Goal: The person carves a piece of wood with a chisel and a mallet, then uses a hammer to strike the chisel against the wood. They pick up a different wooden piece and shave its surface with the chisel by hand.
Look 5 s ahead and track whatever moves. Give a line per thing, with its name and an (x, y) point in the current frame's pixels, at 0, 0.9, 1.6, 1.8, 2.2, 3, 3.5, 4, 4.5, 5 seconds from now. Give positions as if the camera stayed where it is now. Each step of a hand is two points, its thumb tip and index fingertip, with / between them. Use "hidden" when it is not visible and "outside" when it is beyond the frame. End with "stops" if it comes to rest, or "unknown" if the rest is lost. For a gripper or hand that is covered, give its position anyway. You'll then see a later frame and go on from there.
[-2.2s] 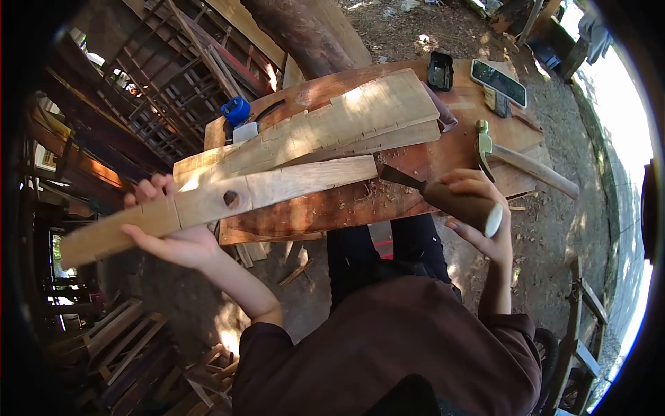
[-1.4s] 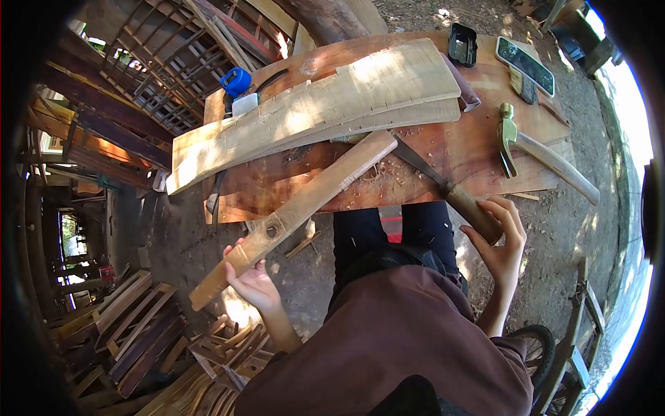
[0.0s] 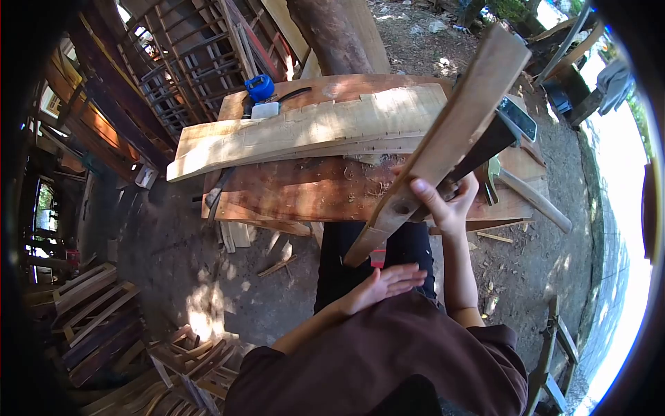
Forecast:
narrow wooden slat with a knot: (424, 172) (411, 157) (401, 156) (402, 156) (402, 160) (400, 158) (403, 159) stops
wide chisel with wooden handle: (457, 175) (442, 187) (427, 180) (428, 177) (428, 184) (427, 172) (428, 171) (432, 164) stops
left hand: (379, 269)/(417, 266) (389, 89)/(397, 68) (417, 148)/(398, 123) (430, 154)/(400, 114) (430, 161)/(403, 118) (425, 155)/(399, 111) (430, 152)/(404, 105) (433, 149)/(402, 104) (439, 150)/(408, 99) (434, 154)/(408, 103)
right hand: (414, 183)/(418, 165) (444, 183)/(435, 188) (430, 183)/(428, 195) (431, 182)/(429, 195) (432, 189)/(432, 201) (431, 175)/(431, 191) (433, 176)/(433, 192) (436, 168)/(435, 184) (439, 165)/(435, 182) (437, 173)/(435, 193)

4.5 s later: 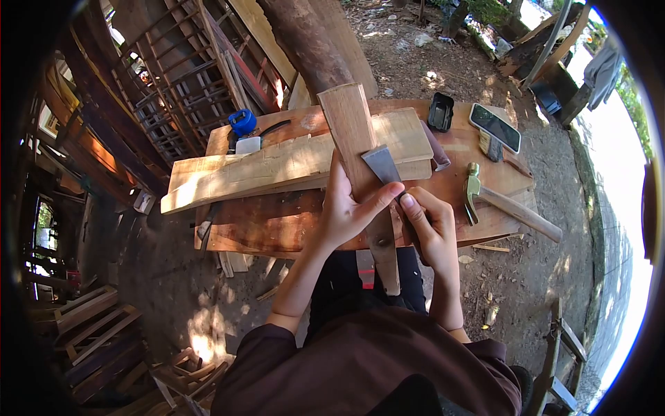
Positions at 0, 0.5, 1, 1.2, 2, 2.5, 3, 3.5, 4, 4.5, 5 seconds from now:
wide chisel with wooden handle: (400, 196) (400, 199) (397, 189) (396, 183) (398, 186) (393, 173) (397, 185) (394, 181) (388, 165) (398, 202) (397, 211)
left hand: (399, 186)/(368, 137) (395, 189)/(368, 139) (388, 169)/(368, 139) (387, 165)/(368, 142) (391, 173)/(364, 129) (384, 159)/(363, 131) (388, 170)/(361, 112) (390, 174)/(365, 128) (380, 156)/(360, 124) (391, 191)/(367, 136) (388, 202)/(365, 152)
right hand: (404, 198)/(403, 214) (403, 206)/(403, 224) (403, 193)/(397, 208) (405, 186)/(398, 207) (404, 190)/(399, 210) (400, 179)/(394, 198) (403, 190)/(401, 214) (400, 187)/(398, 210) (396, 168)/(391, 194) (404, 205)/(401, 228) (401, 216)/(397, 230)

